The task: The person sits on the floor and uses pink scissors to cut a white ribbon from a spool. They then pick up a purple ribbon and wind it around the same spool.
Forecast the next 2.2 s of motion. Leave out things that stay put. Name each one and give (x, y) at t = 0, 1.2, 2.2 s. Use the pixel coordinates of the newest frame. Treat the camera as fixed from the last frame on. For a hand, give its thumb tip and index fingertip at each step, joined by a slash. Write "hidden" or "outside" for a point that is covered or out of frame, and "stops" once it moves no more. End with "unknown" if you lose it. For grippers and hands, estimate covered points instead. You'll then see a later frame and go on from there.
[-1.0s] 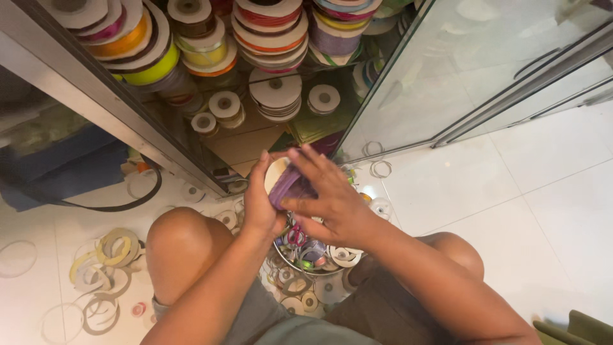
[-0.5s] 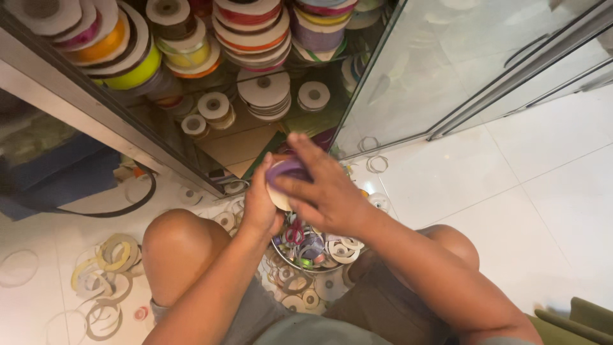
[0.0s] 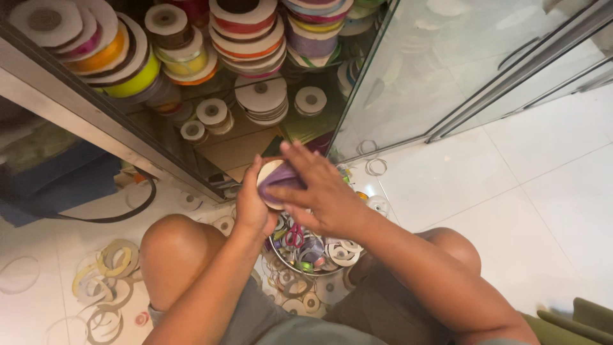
purple ribbon: (282, 181) (290, 175) (344, 170)
left hand: (258, 158)/(278, 161) (243, 154)/(272, 152) (249, 154)/(282, 146)
right hand: (287, 210)/(266, 193) (299, 199)/(284, 181) (347, 148)/(343, 145)

